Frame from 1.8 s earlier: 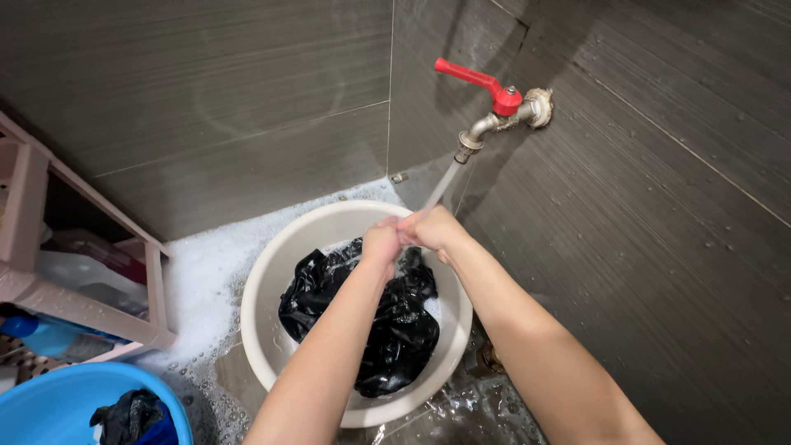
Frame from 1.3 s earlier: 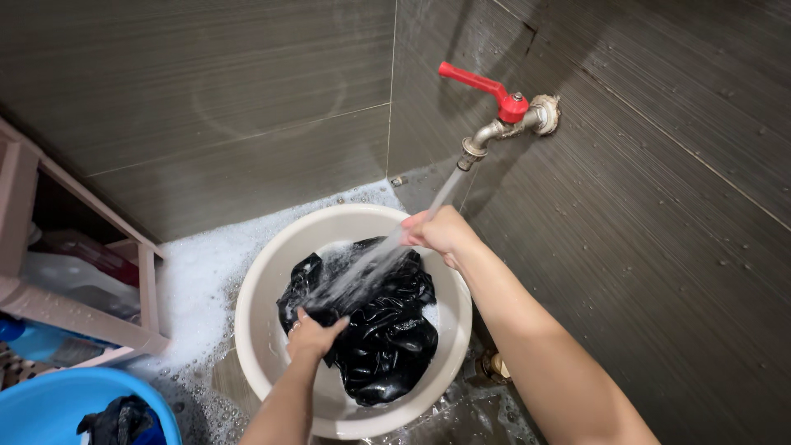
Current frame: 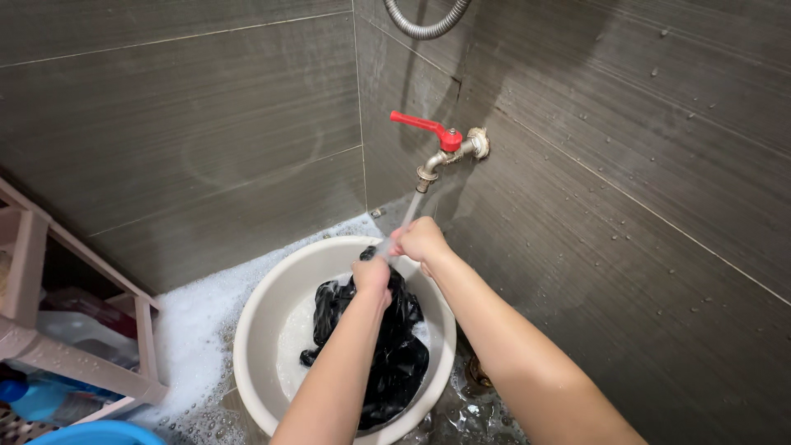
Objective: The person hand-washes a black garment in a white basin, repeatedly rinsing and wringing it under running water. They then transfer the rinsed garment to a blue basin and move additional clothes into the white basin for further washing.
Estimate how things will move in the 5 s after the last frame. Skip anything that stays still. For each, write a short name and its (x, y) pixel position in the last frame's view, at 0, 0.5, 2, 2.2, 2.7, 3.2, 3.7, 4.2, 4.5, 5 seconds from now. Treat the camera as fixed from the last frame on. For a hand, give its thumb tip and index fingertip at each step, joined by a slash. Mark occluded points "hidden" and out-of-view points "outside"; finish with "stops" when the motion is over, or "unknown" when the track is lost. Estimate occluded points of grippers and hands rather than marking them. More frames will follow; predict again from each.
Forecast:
black garment: (386, 331) (393, 333) (381, 334) (380, 332) (381, 331) (380, 326) (372, 326) (363, 318) (372, 318) (391, 330)
left hand: (382, 255)/(371, 254) (392, 254)/(358, 266) (369, 255)/(357, 248) (363, 235)/(343, 229) (364, 230)/(378, 242) (325, 232)/(333, 234) (300, 235)/(306, 243) (323, 217)/(354, 224) (306, 221)/(317, 231) (385, 228)/(378, 251)
right hand: (400, 240)/(393, 236) (376, 112)/(399, 120) (394, 232)/(388, 236) (392, 231)/(384, 224) (405, 220)/(394, 219) (390, 279)/(391, 275) (391, 222)/(384, 240) (369, 270)/(359, 258) (388, 236)/(378, 245) (405, 206)/(397, 213)

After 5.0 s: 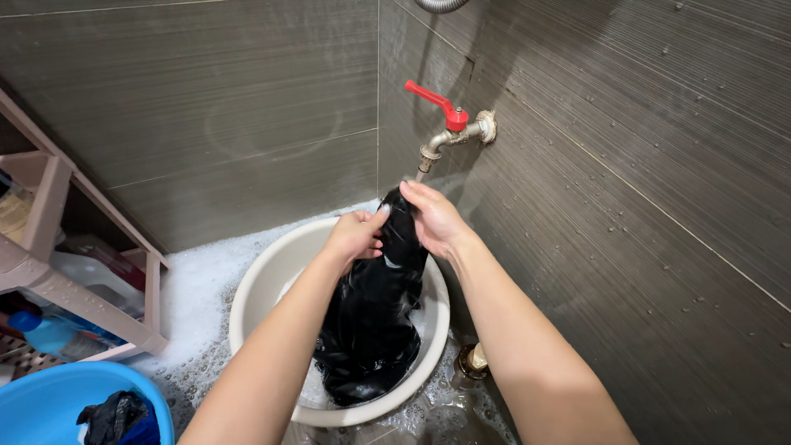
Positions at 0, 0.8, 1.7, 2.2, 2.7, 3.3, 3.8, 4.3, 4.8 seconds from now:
black garment: (374, 303) (371, 321) (369, 313) (373, 296) (365, 305) (397, 293) (386, 303) (390, 291) (391, 295)
left hand: (385, 208)/(377, 230) (384, 223)/(377, 223) (377, 218)/(372, 218) (347, 278)/(330, 278) (321, 232)/(320, 232) (417, 203)/(412, 197) (414, 212)/(402, 209) (377, 229)/(398, 241) (420, 177)/(411, 191)
right hand: (404, 186)/(396, 192) (380, 263)/(372, 264) (370, 244)/(368, 257) (420, 189)/(397, 209) (404, 248)/(408, 253) (437, 232)/(441, 234) (393, 252)/(393, 242) (421, 181)/(414, 173) (437, 231)/(432, 198)

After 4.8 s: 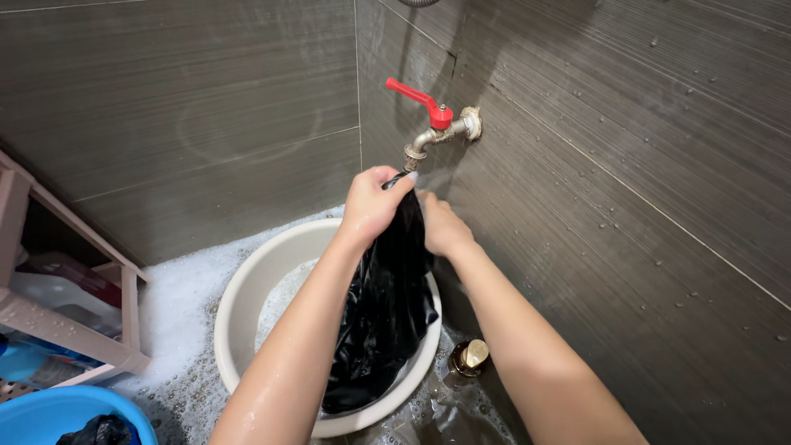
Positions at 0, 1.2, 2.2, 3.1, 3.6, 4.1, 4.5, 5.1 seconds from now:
black garment: (386, 297) (353, 301) (375, 298) (362, 271) (386, 278) (396, 280) (389, 274) (393, 266)
left hand: (410, 175)/(402, 190) (290, 145)/(286, 184) (389, 240)/(371, 218) (324, 206)/(307, 222) (396, 208)/(389, 216) (419, 177)/(405, 175) (401, 205)/(377, 190) (409, 196)/(389, 194)
right hand: (429, 228)/(423, 195) (362, 304)/(364, 305) (380, 190)/(383, 207) (426, 181)/(411, 194) (397, 190)/(389, 200) (401, 221)/(407, 193) (390, 195)/(392, 197) (419, 208)/(404, 212)

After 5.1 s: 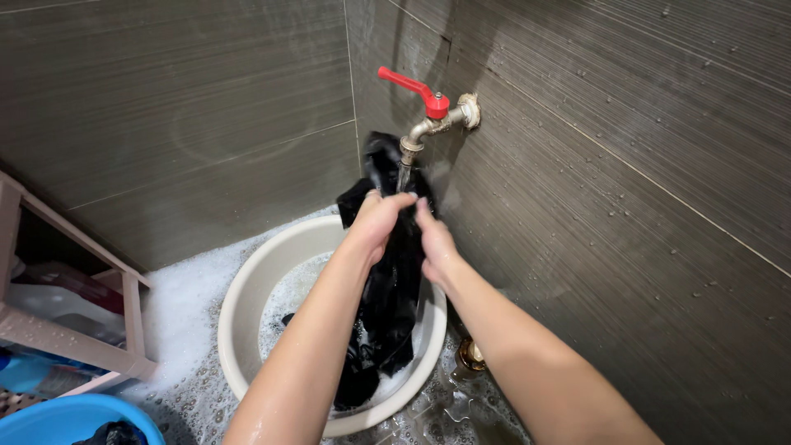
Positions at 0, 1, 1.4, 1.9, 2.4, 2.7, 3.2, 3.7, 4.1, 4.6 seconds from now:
black garment: (393, 266) (394, 260) (373, 264) (371, 260) (395, 272) (395, 284) (372, 257) (409, 264) (397, 264) (370, 226)
left hand: (407, 194)/(387, 192) (372, 178)/(369, 167) (321, 184)/(328, 178) (320, 173)/(339, 166) (375, 198)/(374, 217) (395, 268)/(375, 192) (328, 178)/(342, 182) (393, 204)/(407, 225) (388, 182)/(387, 190) (325, 156)/(351, 154)
right hand: (418, 205)/(403, 210) (416, 236)/(403, 231) (412, 210)/(402, 219) (393, 214)/(391, 215) (417, 209)/(411, 212) (400, 221)/(401, 226) (383, 271)/(398, 206) (415, 220)/(418, 223) (397, 224)/(394, 201) (378, 228)/(398, 189)

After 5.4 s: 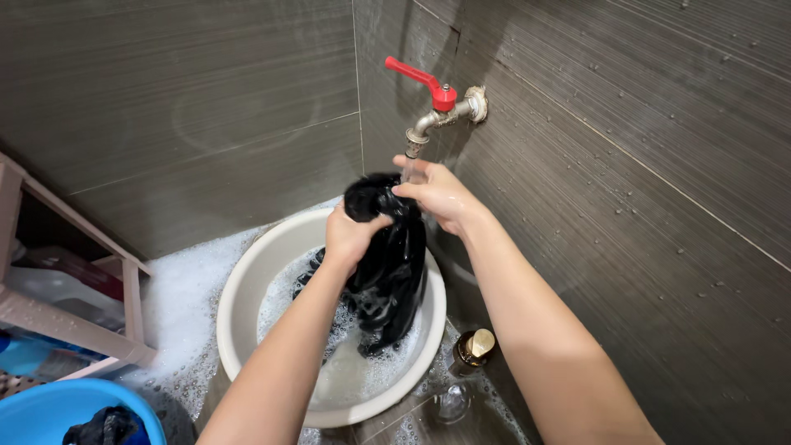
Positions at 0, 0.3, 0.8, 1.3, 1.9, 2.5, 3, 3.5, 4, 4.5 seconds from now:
black garment: (391, 253) (404, 241) (409, 248) (353, 210) (384, 251) (381, 221) (405, 247) (411, 234) (386, 233) (397, 245)
left hand: (392, 217)/(375, 195) (397, 198)/(390, 188) (409, 199)/(400, 187) (321, 168)/(337, 170) (363, 213)/(383, 221) (373, 176)/(377, 185) (398, 183)/(395, 188) (377, 171)/(414, 187) (397, 176)/(367, 164) (396, 199)/(377, 174)
right hand: (398, 190)/(393, 166) (406, 169)/(401, 164) (401, 169)/(396, 170) (389, 247)/(380, 209) (382, 176)/(369, 186) (374, 245)/(400, 181) (423, 181)/(399, 192) (426, 176)/(399, 179) (399, 196)/(393, 184) (406, 192)/(395, 195)

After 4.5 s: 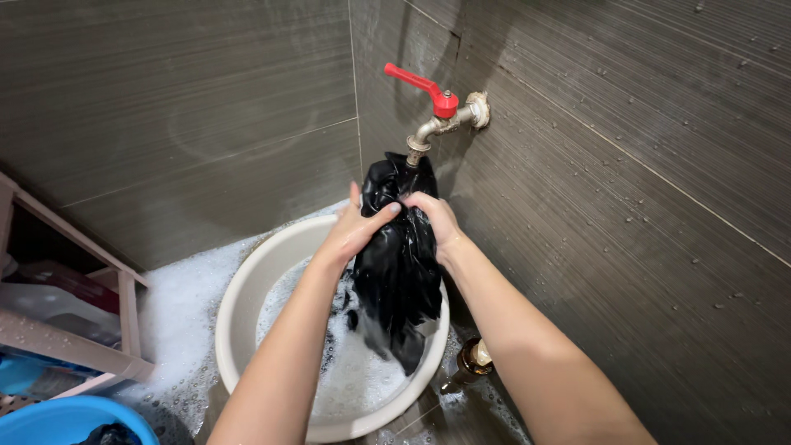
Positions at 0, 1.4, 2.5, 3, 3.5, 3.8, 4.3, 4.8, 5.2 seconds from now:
black garment: (399, 253) (371, 204) (385, 238) (409, 245) (384, 237) (370, 234) (361, 239) (370, 269) (371, 240)
left hand: (399, 207)/(378, 182) (334, 170)/(344, 179) (385, 213)/(370, 203) (415, 239)/(383, 206) (371, 210)/(363, 201) (334, 217)/(353, 213) (298, 222)/(342, 217) (365, 231)/(375, 247) (353, 192)/(356, 212)
right hand: (408, 199)/(397, 203) (417, 207)/(391, 243) (422, 187)/(417, 176) (406, 185)/(402, 184) (413, 189)/(419, 177) (428, 213)/(382, 218) (396, 229)/(394, 218) (381, 279)/(379, 265) (407, 187)/(396, 179)

